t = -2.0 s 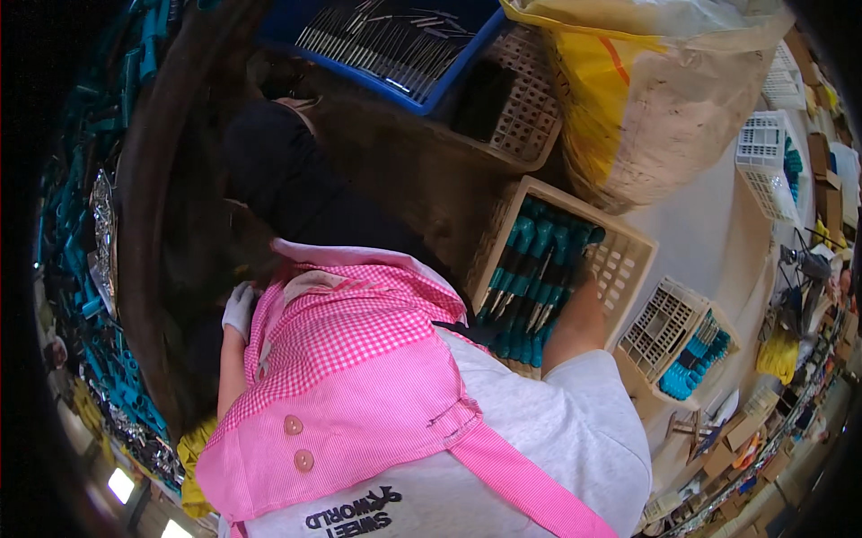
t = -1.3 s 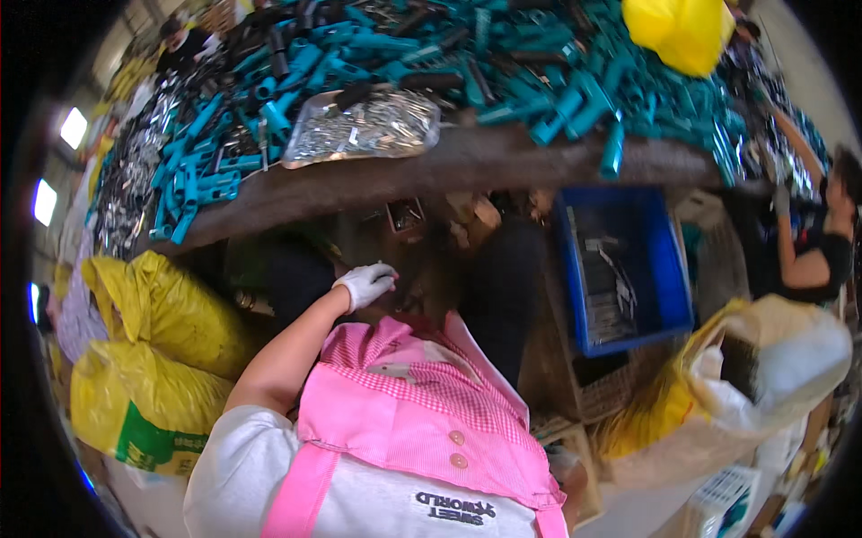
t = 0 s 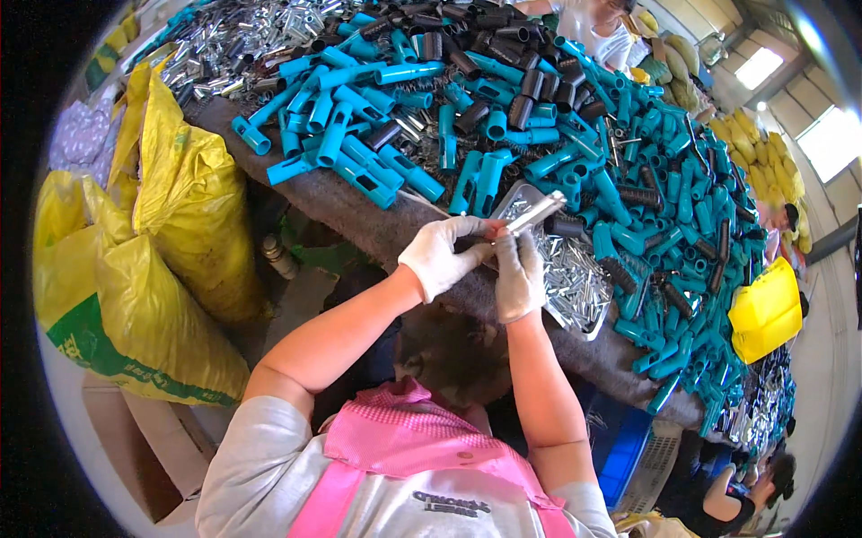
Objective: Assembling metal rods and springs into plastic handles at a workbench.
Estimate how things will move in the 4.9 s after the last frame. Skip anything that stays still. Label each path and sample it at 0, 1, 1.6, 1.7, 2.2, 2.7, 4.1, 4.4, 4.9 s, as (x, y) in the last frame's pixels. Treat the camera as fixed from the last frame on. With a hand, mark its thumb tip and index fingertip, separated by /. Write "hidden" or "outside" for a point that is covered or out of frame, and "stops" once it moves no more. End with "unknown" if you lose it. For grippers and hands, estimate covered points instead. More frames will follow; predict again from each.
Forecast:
slotted metal tube: (533, 215) (460, 242) (454, 253) (456, 254) (509, 292) (498, 377) (519, 392) (531, 402) (528, 401)
short metal shaft: hidden hidden hidden hidden (460, 250) (477, 345) (490, 401) (501, 410) (483, 402)
thin metal rod: hidden hidden hidden hidden hidden hidden hidden (592, 452) (582, 410)
left hand: (487, 247)/(491, 229) (401, 127)/(413, 119) (413, 129)/(422, 127) (413, 128)/(423, 126) (457, 256)/(465, 245) (494, 357)/(496, 349) (510, 391)/(512, 388) (526, 403)/(521, 400) (514, 397)/(518, 399)
right hand: (504, 232)/(494, 225) (474, 274)/(479, 247) (470, 279)/(472, 258) (475, 278)/(477, 260) (543, 319)/(537, 302) (532, 380)/(515, 363) (549, 449)/(551, 457) (588, 443)/(586, 444) (598, 423)/(601, 414)

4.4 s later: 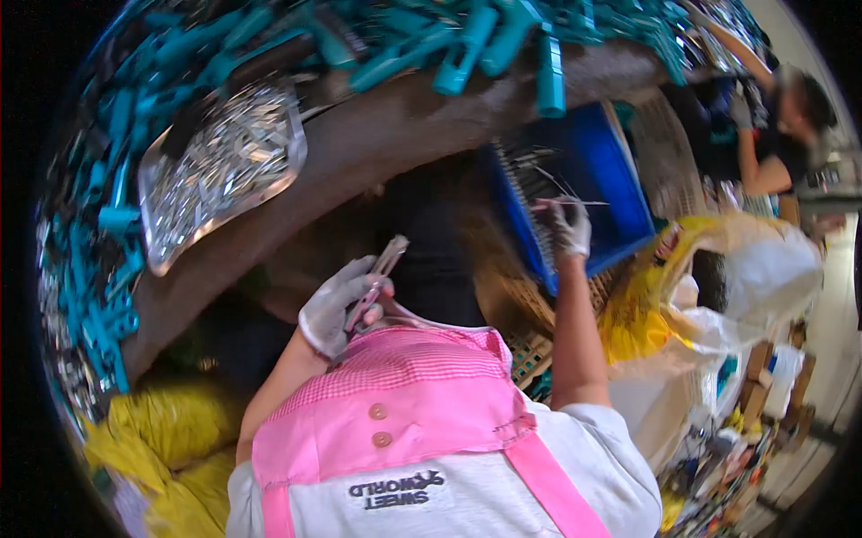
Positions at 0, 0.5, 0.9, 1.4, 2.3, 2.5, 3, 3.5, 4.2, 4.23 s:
slotted metal tube: (387, 261) (342, 297) (342, 316) (346, 315) (356, 315) (363, 307) (329, 299) (287, 289) (265, 290) (262, 290)
short metal shaft: (361, 308) (308, 346) (310, 355) (313, 355) (328, 355) (334, 348) (314, 343) (279, 343) (268, 351) (264, 352)
thin metal rod: (568, 203) (426, 230) (384, 274) (382, 281) (365, 303) (369, 300) hidden hidden hidden hidden
left hand: (373, 276)/(381, 266) (314, 319)/(342, 297) (321, 337)/(347, 308) (324, 335)/(347, 306) (339, 333)/(363, 304) (342, 325)/(362, 298) (310, 317)/(334, 298) (265, 315)/(283, 288) (255, 322)/(262, 291) (252, 321)/(259, 290)
right hand: (552, 198)/(553, 200) (467, 225)/(455, 210) (392, 277)/(383, 265) (388, 285)/(385, 274) (374, 278)/(366, 261) (378, 276)/(380, 274) (333, 267)/(327, 268) (289, 249)/(292, 251) (306, 24)/(295, 7) (305, 6)/outside

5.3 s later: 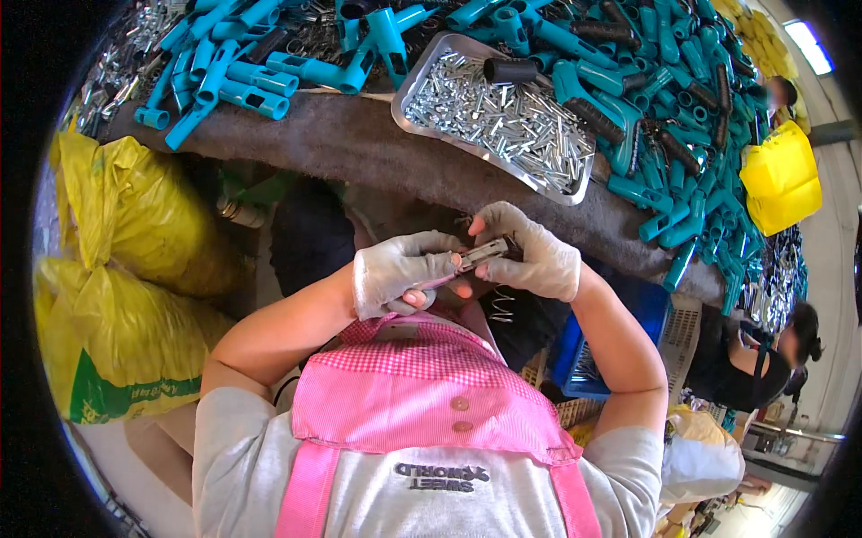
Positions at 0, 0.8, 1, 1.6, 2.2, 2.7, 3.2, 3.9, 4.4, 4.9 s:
slotted metal tube: (480, 254) (460, 211) (492, 264) (469, 258) (475, 279) (456, 238) (483, 243) (460, 279) (437, 296) (487, 300)
short metal shaft: (431, 280) (416, 254) (435, 289) (427, 271) (429, 300) (417, 270) (439, 270) (408, 289) (402, 298) (408, 312)
coil spring: (500, 289) (487, 197) (503, 253) (497, 257) (501, 270) (478, 226) (509, 229) hidden hidden hidden
teal slotted plastic sleeve: (664, 222) (664, 222) (664, 222) (664, 222) (664, 222) (698, 214) (688, 228) (538, 274) (500, 293) (465, 303)
left hand: (456, 258)/(466, 254) (436, 230)/(448, 230) (462, 273)/(473, 276) (449, 269)/(456, 256) (457, 287)/(464, 283) (438, 248)/(441, 241) (459, 247)/(466, 242) (441, 274)/(456, 268) (447, 281)/(462, 283) (459, 271)/(462, 296)
right hand: (481, 273)/(475, 233) (501, 237)/(509, 189) (499, 246)/(491, 214) (518, 279)/(524, 253) (566, 134)/(560, 91) (666, 214)/(683, 220) (673, 267)/(686, 250) (598, 282)/(575, 262) (531, 271)/(514, 284) (502, 275)/(487, 281)

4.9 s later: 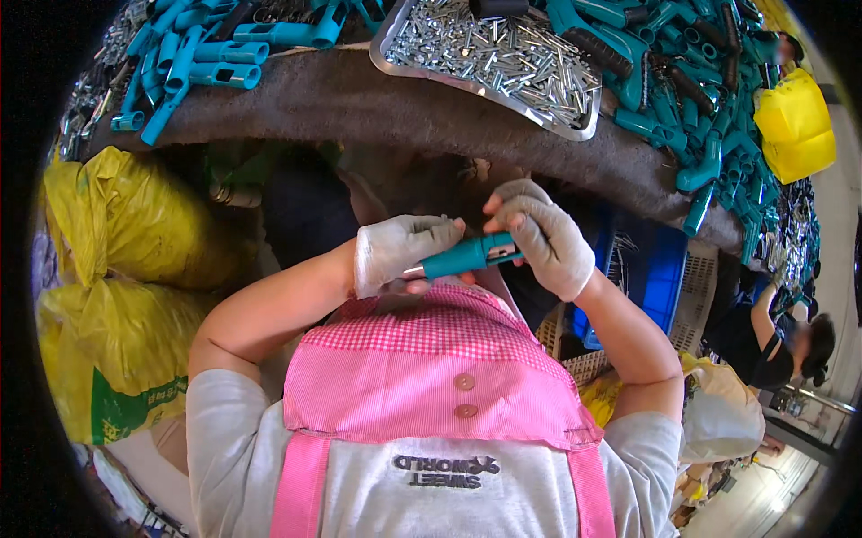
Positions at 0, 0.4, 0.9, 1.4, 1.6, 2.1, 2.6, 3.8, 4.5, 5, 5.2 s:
slotted metal tube: (496, 252) (490, 250) (455, 163) (467, 161) (471, 163) (473, 163) (498, 186) (474, 100) (488, 128) (492, 146) (493, 148)
short metal shaft: (411, 272) hidden hidden hidden hidden hidden hidden (426, 149) (425, 166) (423, 184) (424, 188)
coil spring: hidden hidden hidden hidden hidden hidden hidden (496, 77) (516, 115) (522, 131) (527, 133)
teal slotted plastic sleeve: (471, 256) (465, 261) (446, 173) (457, 174) (459, 173) (464, 171) (480, 199) (545, 75) stops
small metal pin: hidden hidden (537, 105) (463, 174) (465, 178) (469, 173) (491, 118) hidden hidden hidden hidden
left hand: (462, 222)/(469, 249) (459, 237)/(477, 248) (421, 169)/(446, 172) (432, 169)/(455, 186) (440, 174)/(459, 182) (442, 178)/(451, 170) (464, 185)/(482, 191) (451, 108)/(462, 103) (458, 125)/(465, 128) (465, 154)/(472, 147) (465, 155)/(471, 149)
right hand: (510, 222)/(495, 230) (501, 209)/(487, 223) (547, 104)/(547, 96) (485, 182)/(482, 171) (479, 189)/(476, 179) (479, 187)/(480, 180) (505, 120)/(502, 116) (611, 35)/(612, 31) (533, 112)/(514, 104) (530, 129)/(517, 127) (513, 168)/(525, 146)

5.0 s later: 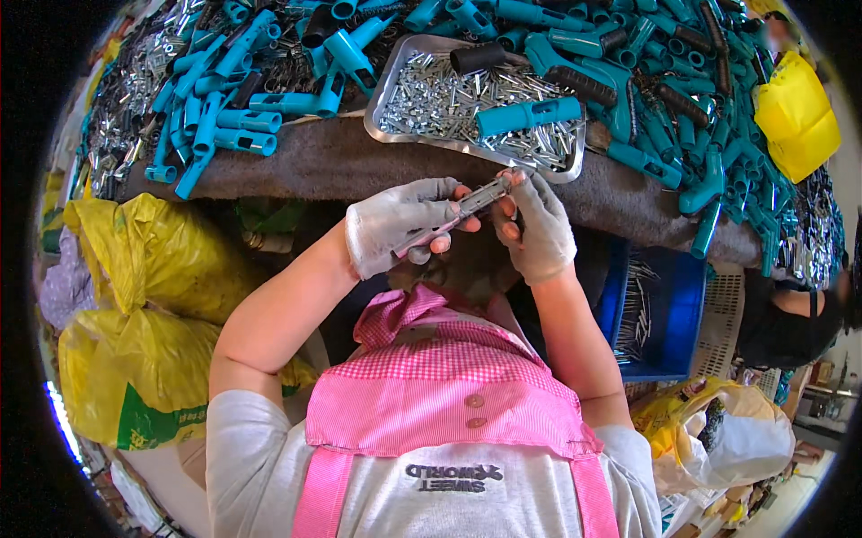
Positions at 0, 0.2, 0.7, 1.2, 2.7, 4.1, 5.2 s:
slotted metal tube: (482, 198) (482, 199) (491, 202) (491, 207) (443, 199) (466, 265) hidden
short metal shaft: (422, 238) (422, 241) (431, 241) (433, 243) (399, 243) (443, 271) hidden
coil spring: (509, 180) (512, 182) (517, 188) (518, 193) (466, 174) hidden hidden
teal slotted plastic sleeve: (528, 116) (528, 116) (528, 116) (528, 116) (543, 128) (524, 246) (508, 268)
left hand: (455, 209)/(466, 200) (454, 210)/(464, 202) (461, 212)/(472, 208) (462, 216)/(474, 211) (409, 215)/(421, 213) (484, 236)/(491, 243) (505, 251)/(513, 270)
right hand: (516, 177)/(507, 176) (503, 216)/(512, 194) (496, 226)/(493, 212) (499, 230)/(493, 213) (571, 135)/(562, 103) (574, 206)/(560, 227) (543, 241)/(536, 240)

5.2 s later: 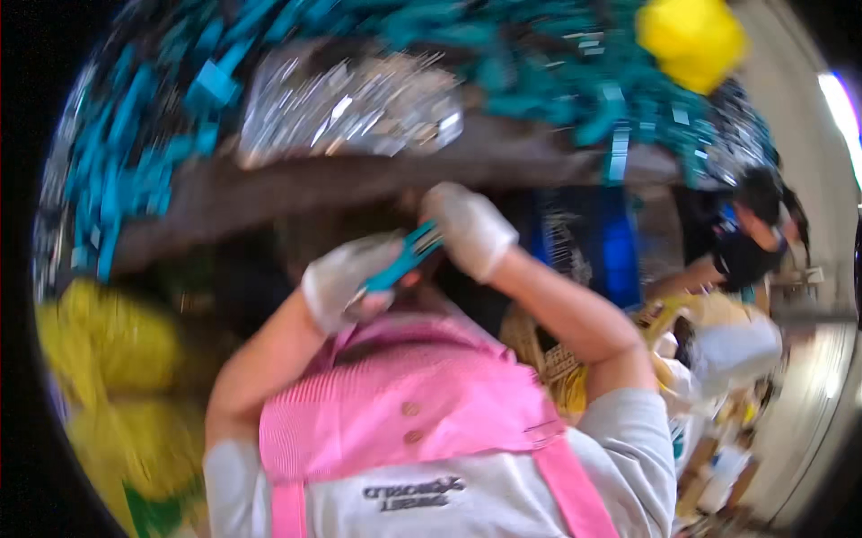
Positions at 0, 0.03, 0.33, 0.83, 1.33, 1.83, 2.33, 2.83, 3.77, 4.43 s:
slotted metal tube: hidden hidden hidden (367, 204) (362, 218) (377, 216) (381, 219) hidden hidden hidden
teal slotted plastic sleeve: (405, 258) (395, 259) (384, 267) (362, 221) (355, 234) (370, 231) (372, 230) (394, 222) (156, 116) (161, 140)
left hand: (393, 242)/(410, 259) (387, 245)/(403, 261) (371, 260)/(384, 260) (338, 229)/(360, 234) (331, 238)/(356, 249) (348, 235)/(369, 232) (357, 244)/(365, 225) (373, 261)/(375, 222) (162, 118)/(172, 106) (151, 147)/(169, 143)
right hand: (435, 221)/(428, 222) (427, 229)/(419, 222) (407, 208)/(398, 220) (440, 252)/(434, 244) (389, 235)/(385, 223) (389, 238)/(390, 228) (380, 244)/(382, 224) (399, 235)/(378, 211) (299, 112)/(300, 99) (278, 152)/(279, 141)

